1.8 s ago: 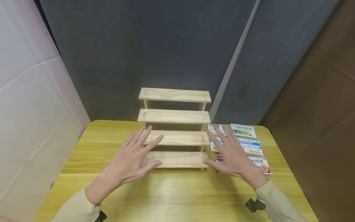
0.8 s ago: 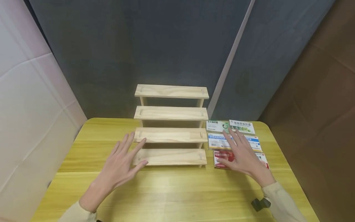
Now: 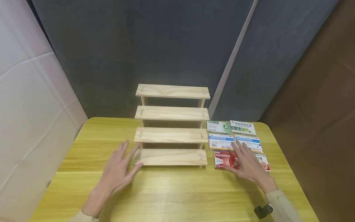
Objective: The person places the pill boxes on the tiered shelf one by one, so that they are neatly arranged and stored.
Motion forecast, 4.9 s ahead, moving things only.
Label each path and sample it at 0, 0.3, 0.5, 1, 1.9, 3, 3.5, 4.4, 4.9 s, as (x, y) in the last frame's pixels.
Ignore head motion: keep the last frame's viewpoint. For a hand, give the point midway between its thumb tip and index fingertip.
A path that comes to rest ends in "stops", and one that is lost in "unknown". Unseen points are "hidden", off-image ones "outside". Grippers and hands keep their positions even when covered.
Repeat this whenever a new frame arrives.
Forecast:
red pill box: (227, 161) (227, 161) (227, 161) (227, 161) (226, 163) (229, 153) (231, 143) (224, 123) (217, 117)

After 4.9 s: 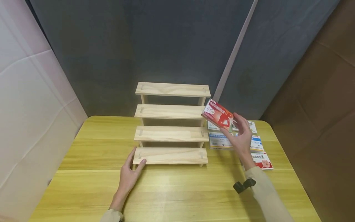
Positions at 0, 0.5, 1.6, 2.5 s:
red pill box: (217, 115) (212, 108) (194, 97) (177, 88)
right hand: (220, 120) (215, 113) (197, 101) (180, 91)

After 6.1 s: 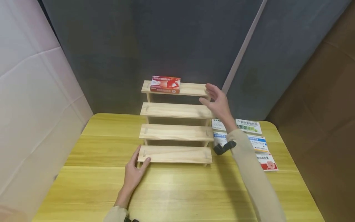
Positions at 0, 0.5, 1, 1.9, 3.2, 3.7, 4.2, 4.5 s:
right hand: (195, 92) (209, 97) (222, 107) (235, 120) (252, 144) (254, 152) (253, 156) (253, 158)

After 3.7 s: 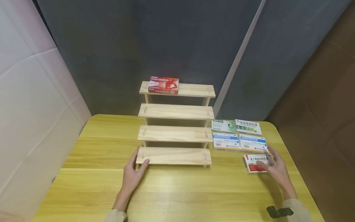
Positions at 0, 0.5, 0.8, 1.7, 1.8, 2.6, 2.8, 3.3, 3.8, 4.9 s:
white pill box with red stripe: (259, 163) (261, 163) (261, 162) (263, 166) (263, 165) (261, 164) (261, 162) (259, 154) (256, 147) (251, 124)
right hand: (254, 153) (253, 157) (253, 159) (262, 169) (263, 169) (264, 168) (264, 166) (261, 158) (258, 151) (253, 132)

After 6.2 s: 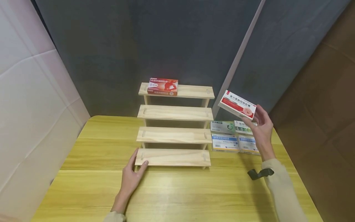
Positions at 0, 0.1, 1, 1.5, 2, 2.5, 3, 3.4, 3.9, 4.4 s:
white pill box with red stripe: (237, 105) (236, 104) (222, 91) (213, 87) (204, 86) (200, 88) (198, 88) stops
right hand: (242, 111) (240, 109) (227, 96) (217, 91) (209, 88) (204, 89) (202, 89) (201, 89) (208, 92) (219, 96)

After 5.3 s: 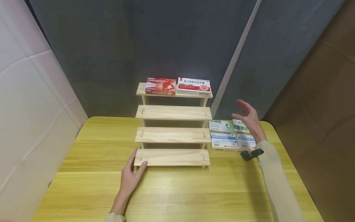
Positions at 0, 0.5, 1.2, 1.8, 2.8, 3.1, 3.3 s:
right hand: (227, 107) (233, 114) (245, 122) (248, 130) (249, 142) (251, 145) (251, 146)

